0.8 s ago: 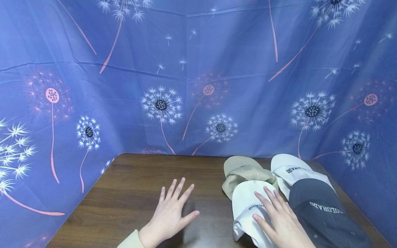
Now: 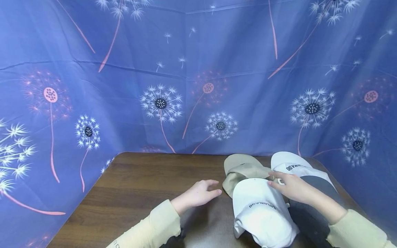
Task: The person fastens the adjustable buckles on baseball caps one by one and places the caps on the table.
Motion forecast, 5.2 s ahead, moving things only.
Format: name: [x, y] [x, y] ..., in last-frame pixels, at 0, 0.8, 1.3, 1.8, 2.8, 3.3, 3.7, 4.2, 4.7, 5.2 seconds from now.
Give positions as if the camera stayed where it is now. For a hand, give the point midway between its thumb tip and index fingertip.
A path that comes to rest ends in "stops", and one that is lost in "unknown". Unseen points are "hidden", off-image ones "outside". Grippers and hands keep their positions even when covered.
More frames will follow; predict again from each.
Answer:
white baseball cap: [262, 212] [262, 212] [263, 212] [260, 209] [244, 188] [235, 173] [231, 167] [223, 162] [215, 153] [207, 144]
left hand: [224, 188] [238, 198] [238, 204] [237, 199] [221, 170] [213, 155] [211, 147] [203, 143] [192, 139] [181, 136]
right hand: [272, 179] [282, 190] [287, 197] [284, 195] [269, 172] [261, 157] [257, 151] [252, 148] [252, 153] [250, 162]

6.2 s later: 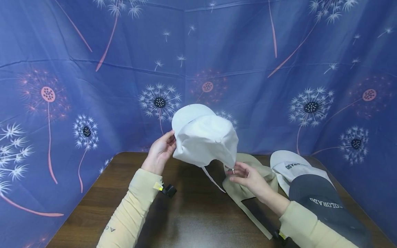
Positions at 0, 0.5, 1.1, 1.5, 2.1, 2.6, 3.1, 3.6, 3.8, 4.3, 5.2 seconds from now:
white baseball cap: [204, 136] [203, 137] [200, 139] [200, 141] [200, 142] [201, 148] [204, 152] [207, 153] [207, 154] [207, 158] [207, 158]
left hand: [177, 131] [174, 132] [172, 135] [172, 137] [173, 139] [178, 148] [187, 162] [188, 173] [188, 176] [189, 179] [184, 178]
right hand: [234, 172] [239, 168] [243, 167] [246, 168] [249, 168] [254, 158] [254, 150] [250, 148] [248, 149] [244, 151] [243, 150]

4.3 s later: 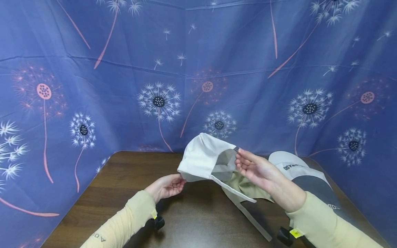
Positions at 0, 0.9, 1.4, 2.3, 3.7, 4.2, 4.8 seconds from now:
white baseball cap: [206, 158] [207, 158] [207, 157] [200, 152] stops
left hand: [187, 180] [183, 179] [201, 171] [232, 151] stops
right hand: [244, 152] [243, 151] [242, 151] [239, 151] [240, 149] [234, 151] [233, 152]

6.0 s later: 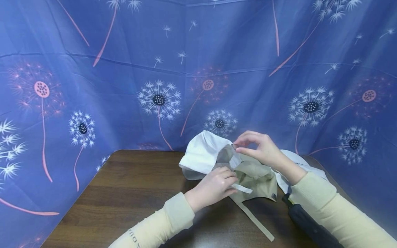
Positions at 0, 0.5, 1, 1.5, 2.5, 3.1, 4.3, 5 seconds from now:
left hand: [242, 188] [245, 186] [247, 183] [237, 165] [228, 157] [228, 156] [232, 155] [233, 156]

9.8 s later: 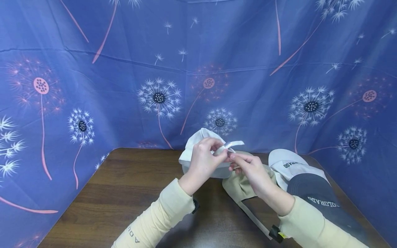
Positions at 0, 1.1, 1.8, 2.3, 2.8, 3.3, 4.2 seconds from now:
left hand: [228, 149] [229, 151] [229, 152] [226, 155] [222, 156] [193, 161] [188, 176]
right hand: [233, 157] [234, 148] [236, 148] [237, 147] [238, 146] [240, 146] [244, 152]

